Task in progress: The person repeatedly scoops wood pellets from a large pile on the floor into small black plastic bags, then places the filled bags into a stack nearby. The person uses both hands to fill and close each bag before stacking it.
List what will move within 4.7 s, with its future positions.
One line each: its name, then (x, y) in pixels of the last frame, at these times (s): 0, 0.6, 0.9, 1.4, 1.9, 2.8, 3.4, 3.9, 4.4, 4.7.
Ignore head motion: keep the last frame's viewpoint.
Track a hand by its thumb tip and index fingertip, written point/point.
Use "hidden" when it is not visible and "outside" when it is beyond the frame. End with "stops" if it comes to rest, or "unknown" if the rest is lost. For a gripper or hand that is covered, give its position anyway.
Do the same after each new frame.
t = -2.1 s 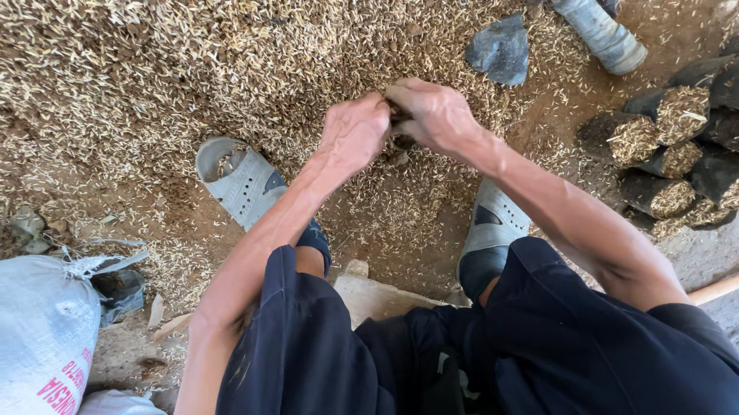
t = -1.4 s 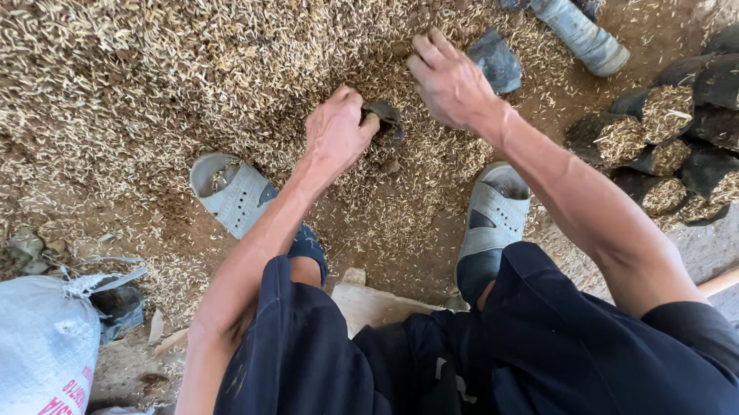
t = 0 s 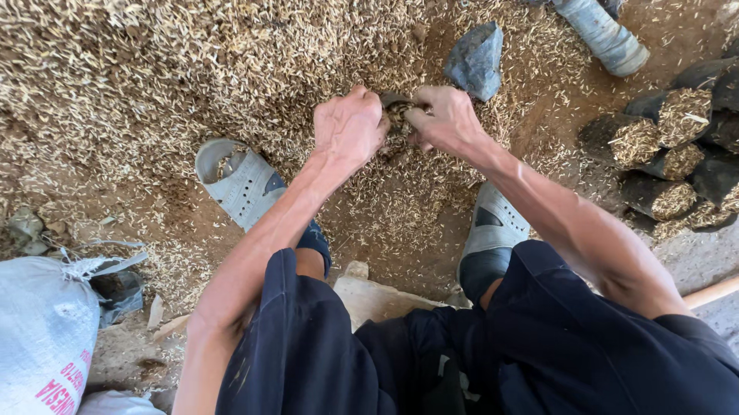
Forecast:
small black plastic bag: (396, 113) (403, 111) (394, 109) (384, 95) (402, 105) (399, 107) (396, 110) (394, 104) (379, 105) (399, 109)
left hand: (376, 123)/(367, 118) (390, 112)/(367, 101) (376, 129)/(370, 125) (355, 105)/(363, 113) (391, 110)/(371, 116) (383, 113)/(373, 116) (377, 129)/(373, 133) (367, 115)/(363, 106) (348, 109)/(357, 118) (382, 108)/(372, 124)
right hand: (421, 115)/(419, 118) (418, 105)/(413, 102) (406, 98)/(400, 90) (419, 152)/(413, 117) (477, 142)/(460, 127) (417, 117)/(419, 81) (410, 118)/(409, 85) (399, 99)/(396, 79) (412, 139)/(398, 120) (482, 166)/(462, 150)

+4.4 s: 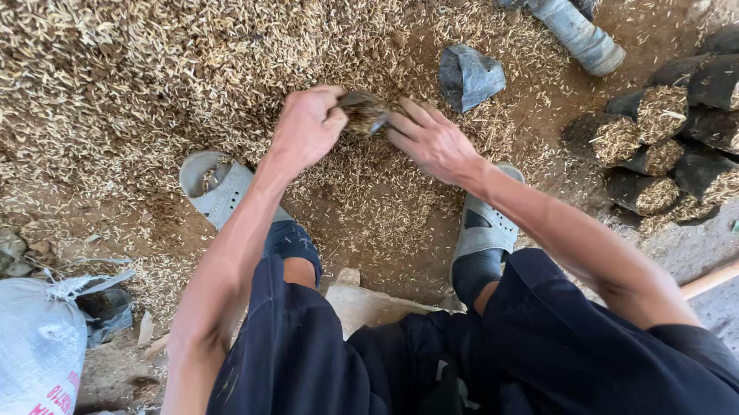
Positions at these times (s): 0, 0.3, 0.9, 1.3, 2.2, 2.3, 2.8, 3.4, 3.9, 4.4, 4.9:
small black plastic bag: (364, 112) (384, 115) (381, 117) (386, 113) (385, 116) (379, 117) (378, 122) (385, 121) (393, 112) (401, 114) (393, 115)
left hand: (333, 117)/(343, 125) (367, 115)/(358, 131) (362, 132)/(359, 144) (363, 127)/(368, 131) (357, 134)/(363, 134) (352, 137)/(361, 135) (362, 132)/(358, 141) (362, 122)/(364, 133) (365, 128)/(372, 131) (384, 118)/(383, 90) (371, 129)/(369, 115)
right hand: (399, 144)/(384, 126) (469, 168)/(450, 153) (408, 124)/(394, 113) (399, 122)/(394, 90) (395, 120)/(388, 93) (379, 97)/(375, 65) (380, 43)/(363, 28) (419, 128)/(400, 119) (403, 115)/(398, 95) (421, 113)/(422, 97) (415, 98)/(415, 76)

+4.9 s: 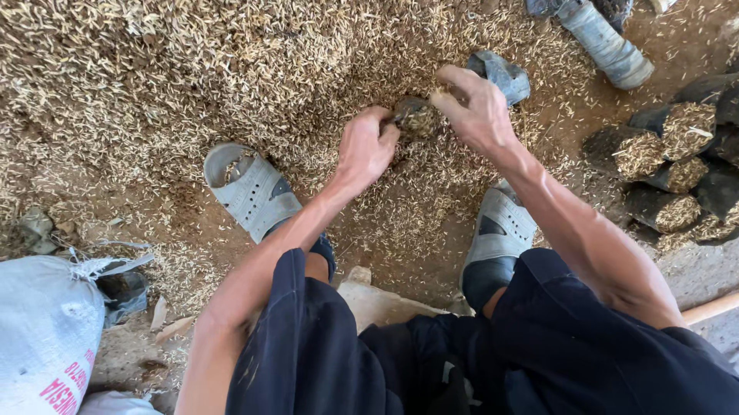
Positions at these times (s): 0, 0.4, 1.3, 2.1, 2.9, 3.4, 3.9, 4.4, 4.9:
left hand: (390, 130)/(390, 116) (397, 130)/(403, 129) (407, 115)/(404, 95) (394, 128)/(401, 131) (377, 107)/(376, 116) (383, 116)/(384, 126) (386, 128)/(391, 136) (391, 122)/(396, 124) (394, 137)/(394, 146)
right hand: (437, 102)/(438, 80) (435, 122)/(431, 101) (435, 143)/(451, 122) (418, 107)/(423, 83) (433, 96)/(430, 94) (440, 164)/(432, 136) (450, 128)/(434, 114) (420, 116)/(419, 87) (421, 138)/(421, 92)

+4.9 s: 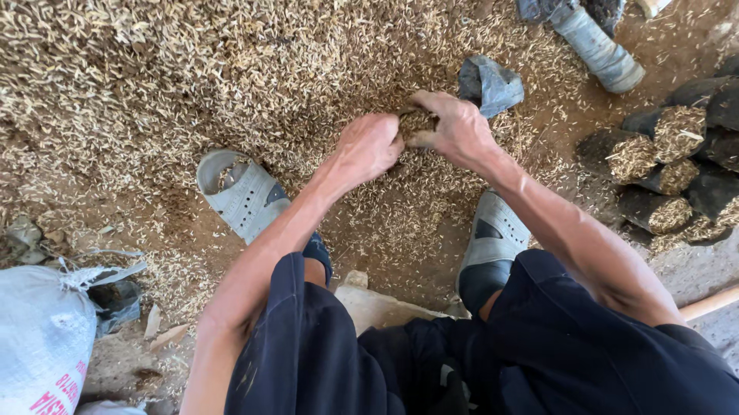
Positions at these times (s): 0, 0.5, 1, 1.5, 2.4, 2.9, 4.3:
small black plastic bag: (416, 122) (410, 125) (408, 125) (406, 123) (405, 144) (537, 192) (703, 189)
left hand: (389, 141)/(389, 150) (371, 121)/(350, 138) (392, 146)/(387, 95) (390, 146)/(384, 94) (337, 208)/(332, 177) (292, 169)/(291, 155) (362, 173)/(375, 148)
right hand: (416, 141)/(415, 96) (452, 196)/(439, 168) (453, 140)/(446, 124) (403, 191)/(405, 130) (402, 141)/(376, 112) (508, 182)/(527, 162) (709, 196)/(727, 186)

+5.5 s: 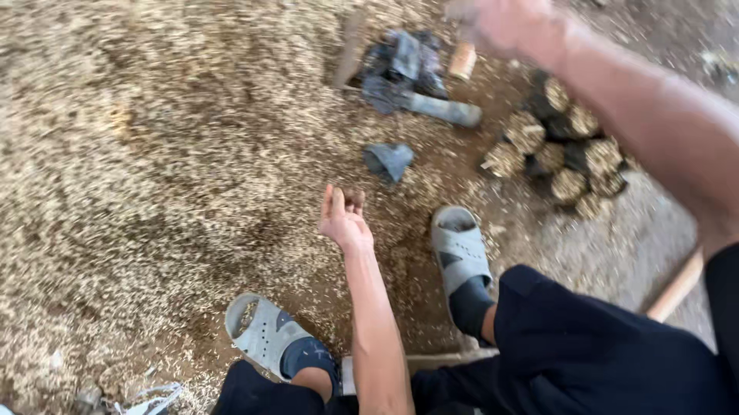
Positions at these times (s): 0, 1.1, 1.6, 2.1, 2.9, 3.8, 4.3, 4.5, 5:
small black plastic bag: hidden (406, 184) (397, 215) (344, 211) (249, 226) (359, 210) (357, 216) (342, 220) (351, 215)
crumpled blue-gray plastic bag: (389, 160) (389, 160) (389, 160) (414, 112) (379, 103) hidden hidden hidden hidden
left hand: (336, 193)/(330, 185) (407, 197)/(404, 190) (385, 214)/(383, 198) (332, 218)/(334, 215) (234, 243)/(241, 233) (341, 214)/(341, 209) (336, 221)/(335, 208) (327, 233)/(321, 215) (343, 222)/(338, 216)

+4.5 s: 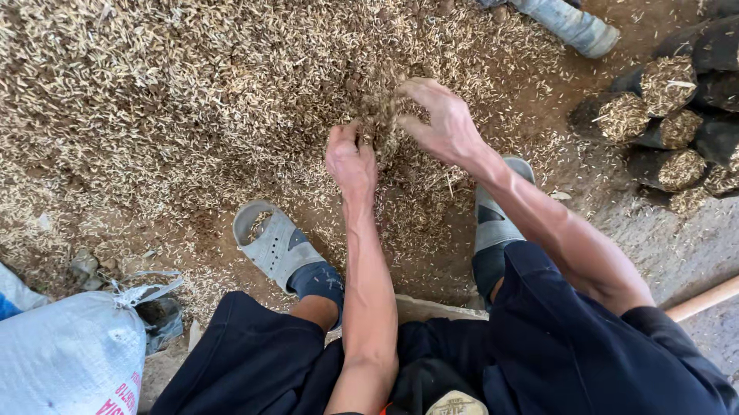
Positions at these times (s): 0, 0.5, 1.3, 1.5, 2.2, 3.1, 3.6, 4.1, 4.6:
small black plastic bag: (379, 136) (393, 133) (401, 119) (400, 125) (413, 129) (380, 131) (407, 127) (426, 131) (427, 125)
left hand: (358, 146)/(356, 123) (380, 139)/(375, 129) (389, 119)/(381, 97) (386, 124)/(388, 120) (402, 130)/(404, 115) (355, 142)/(352, 124) (381, 133)/(384, 118) (416, 147)/(408, 148) (408, 139)/(403, 143)
right hand: (402, 121)/(398, 88) (403, 108)/(392, 95) (442, 156)/(426, 145) (443, 147)/(441, 125) (416, 108)/(401, 100) (397, 82)/(389, 52) (423, 171)/(420, 151) (477, 118)/(464, 112) (431, 126)/(433, 97)

